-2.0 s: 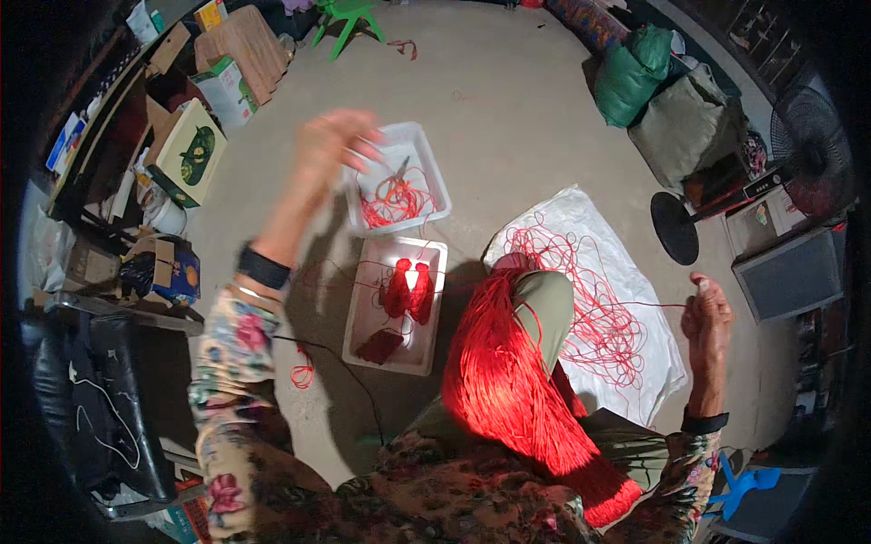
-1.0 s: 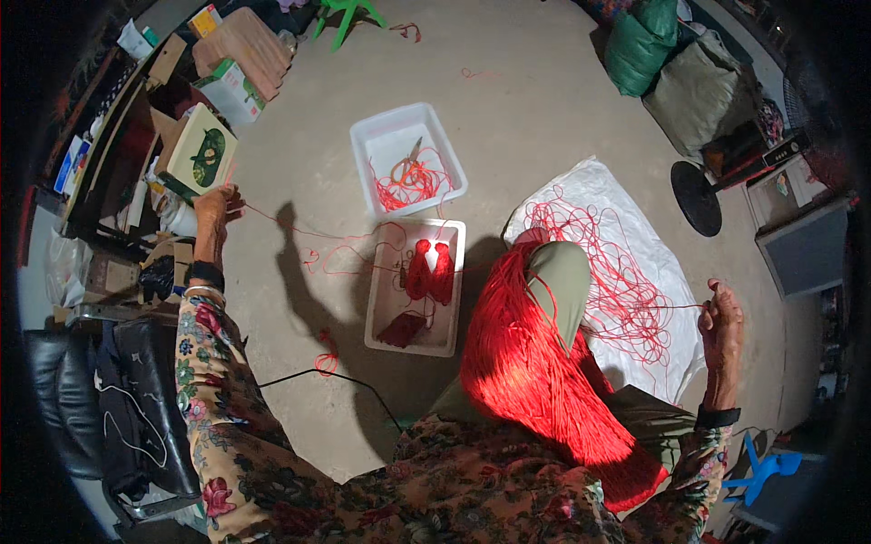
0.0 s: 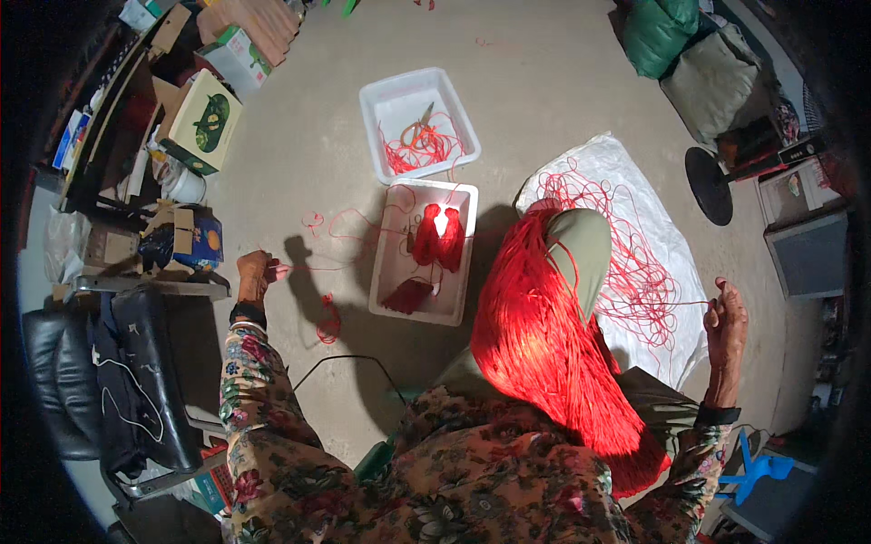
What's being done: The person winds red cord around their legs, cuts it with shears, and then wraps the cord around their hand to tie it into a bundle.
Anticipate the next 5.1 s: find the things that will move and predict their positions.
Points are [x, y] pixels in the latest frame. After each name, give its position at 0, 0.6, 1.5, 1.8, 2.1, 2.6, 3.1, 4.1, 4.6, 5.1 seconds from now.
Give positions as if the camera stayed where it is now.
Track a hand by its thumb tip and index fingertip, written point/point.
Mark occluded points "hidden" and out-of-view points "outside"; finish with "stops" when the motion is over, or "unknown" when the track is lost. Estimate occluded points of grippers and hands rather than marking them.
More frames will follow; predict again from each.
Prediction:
red cord: [680, 303] [679, 316] [704, 315] [714, 314] [717, 311] [712, 319] [700, 322] [705, 317] [716, 347] [740, 356]
left hand: [266, 251]/[269, 252] [616, 266]/[621, 238] [705, 313]/[696, 312] [715, 311]/[706, 312] [716, 299]/[707, 301] [715, 307]/[709, 309] [694, 326]/[685, 325] [698, 308]/[692, 311] [678, 340]/[678, 347] [665, 395]/[656, 397]
right hand: [730, 285]/[717, 279] [728, 292]/[708, 290] [709, 326]/[712, 300] [717, 320]/[703, 322] [727, 329]/[713, 330] [716, 337]/[702, 329] [712, 334]/[701, 307] [735, 353]/[715, 323] [753, 377]/[759, 334] [766, 372]/[779, 337]

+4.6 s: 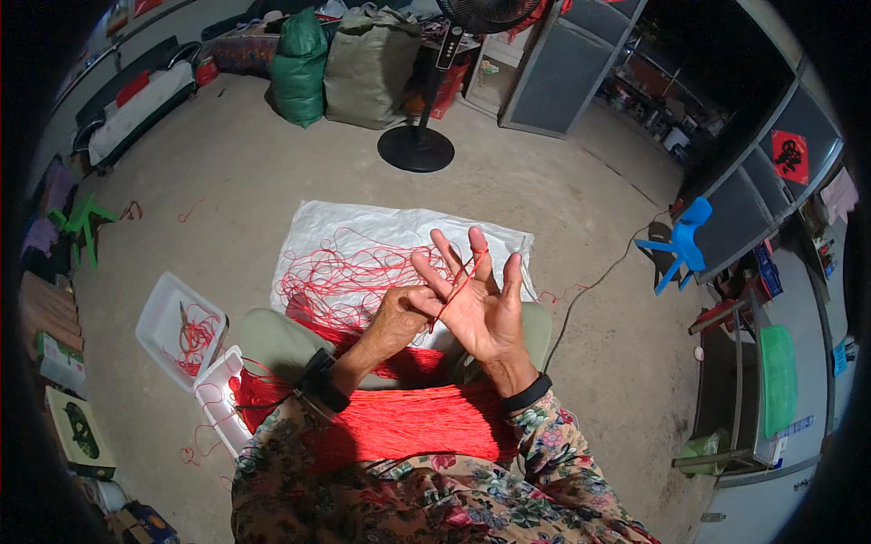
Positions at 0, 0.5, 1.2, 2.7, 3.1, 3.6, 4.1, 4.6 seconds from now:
red cord: [460, 283] [486, 263] [470, 371] [479, 395] [445, 336] [509, 324] [508, 398] [459, 395]
left hand: [434, 310]/[441, 313] [475, 353]/[473, 361] [415, 284]/[423, 281] [417, 296]/[426, 284] [444, 394]/[440, 380] [468, 431]/[478, 430] [417, 309]/[425, 308] [414, 340]/[418, 320]
right hand: [521, 258]/[474, 232] [507, 251]/[494, 208] [420, 410]/[401, 380] [407, 428]/[409, 415] [406, 324]/[413, 308] [446, 272]/[445, 268] [418, 413]/[431, 407] [396, 388]/[406, 378]

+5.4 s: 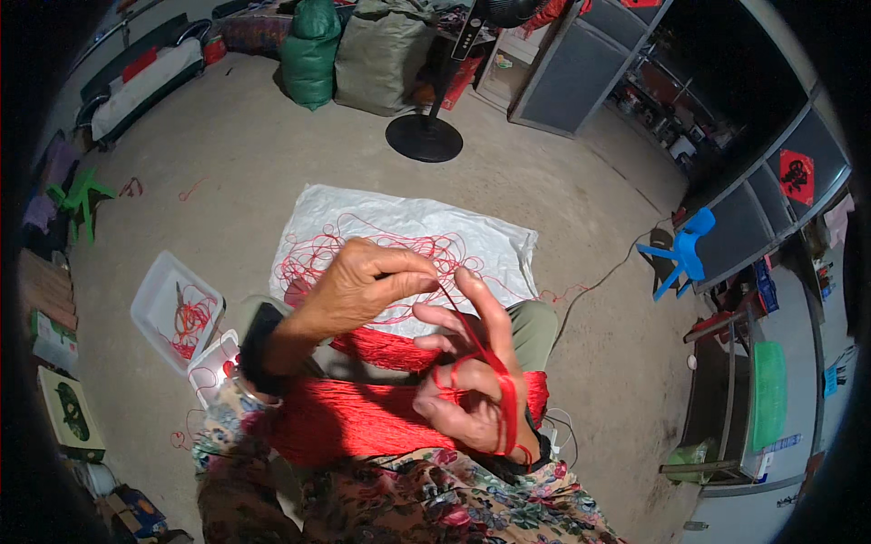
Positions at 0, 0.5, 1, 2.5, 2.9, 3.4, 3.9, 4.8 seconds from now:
red cord: [506, 401] [466, 377] [483, 338] [463, 351] [559, 359] [526, 418] [486, 397] [541, 402]
left hand: [430, 291]/[435, 281] [420, 362]/[430, 343] [459, 450]/[459, 442] [419, 378]/[421, 370] [482, 431]/[474, 430] [430, 286]/[433, 279] [422, 318]/[426, 306] [435, 308]/[442, 312]
right hand: [416, 404]/[433, 396] [410, 357]/[419, 348] [435, 290]/[448, 283] [413, 327]/[422, 317] [478, 308]/[486, 314] [425, 439]/[447, 427] [409, 379]/[421, 366] [457, 404]/[471, 412]

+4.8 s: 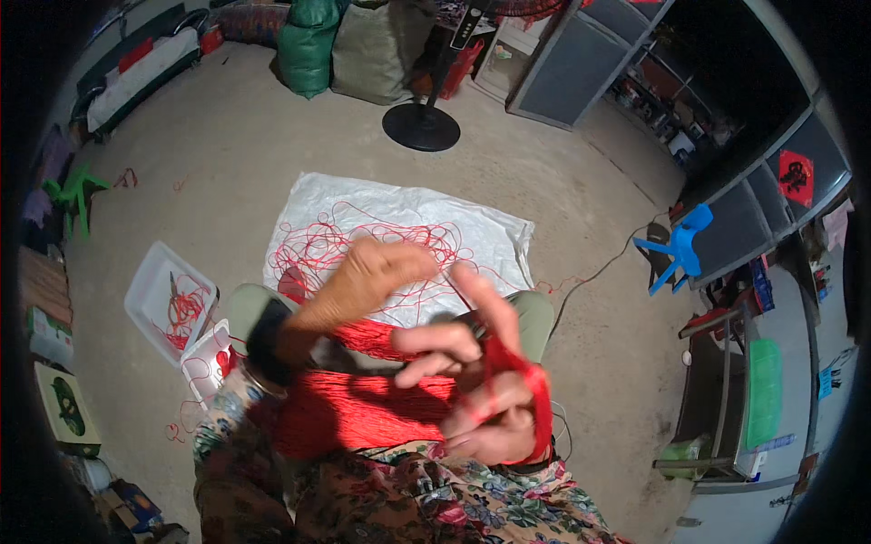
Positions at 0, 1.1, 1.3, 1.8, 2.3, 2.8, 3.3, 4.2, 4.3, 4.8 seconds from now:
red cord: [536, 394] [477, 364] [526, 413] [484, 388] [486, 327] [554, 371] [515, 404] [525, 394] [540, 356] [522, 404]
left hand: [428, 296]/[436, 300] [431, 352]/[433, 342] [432, 273]/[434, 268] [417, 300]/[421, 286] [457, 449]/[449, 446] [454, 370]/[460, 370] [436, 262]/[435, 254] [433, 341]/[446, 346] [459, 405]/[460, 395] [431, 250]/[434, 243]
right hand: [449, 395]/[464, 404] [414, 340]/[431, 335] [429, 461]/[456, 444] [417, 375]/[431, 362] [427, 291]/[440, 283] [470, 375]/[486, 374] [419, 409]/[442, 400] [423, 408]/[449, 401] [454, 330]/[470, 329] [427, 399]/[441, 382]

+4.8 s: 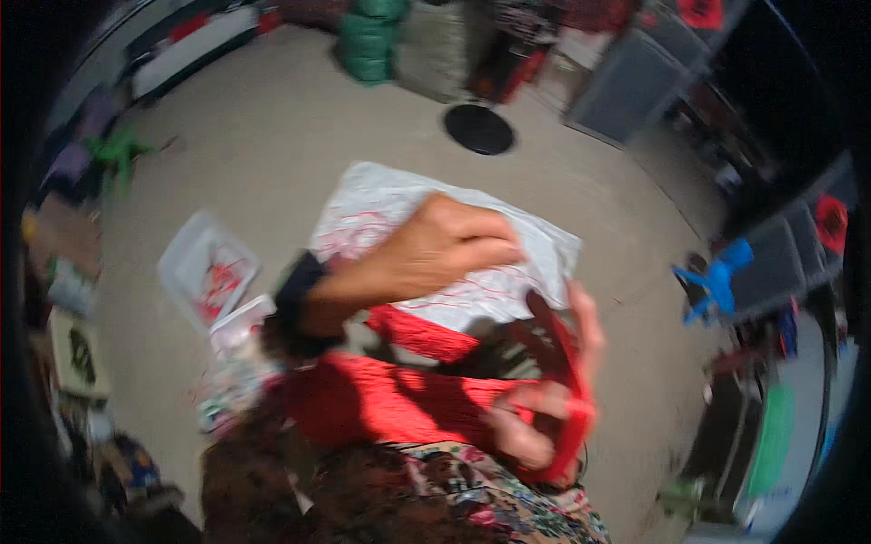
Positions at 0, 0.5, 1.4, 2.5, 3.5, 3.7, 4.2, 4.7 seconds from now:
red cord: [576, 422] [574, 393] [570, 356] [567, 373] [600, 424] [637, 371] [591, 417] [640, 388]
left hand: [506, 260]/[508, 253] [552, 362]/[533, 345] [555, 321]/[548, 293] [538, 322]/[532, 297] [536, 287]/[528, 281] [526, 393]/[524, 389] [543, 254]/[537, 258] [514, 363]/[528, 363]
right hand: [487, 407]/[504, 393] [496, 302]/[518, 260] [525, 286]/[551, 246] [524, 335]/[540, 285] [534, 378]/[547, 371] [594, 332]/[596, 326] [514, 396]/[530, 391] [652, 327]/[630, 359]

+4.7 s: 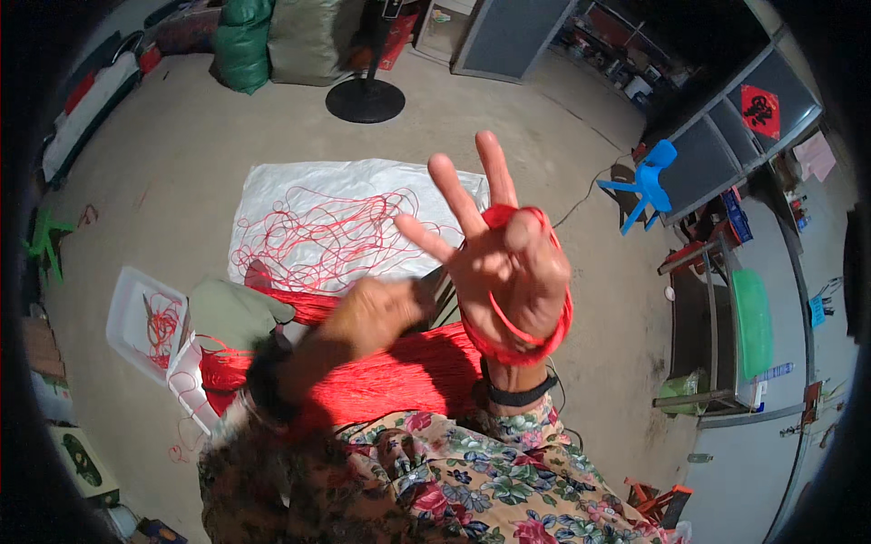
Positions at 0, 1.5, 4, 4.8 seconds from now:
red cord: [555, 306] [489, 375] [523, 313] [510, 351]
left hand: [418, 318]/[432, 313] [409, 239]/[410, 233] [417, 279]/[419, 274] [406, 242]/[406, 242]
right hand: [523, 230]/[513, 275] [397, 351]/[414, 342] [422, 284]/[440, 292] [425, 367]/[426, 362]

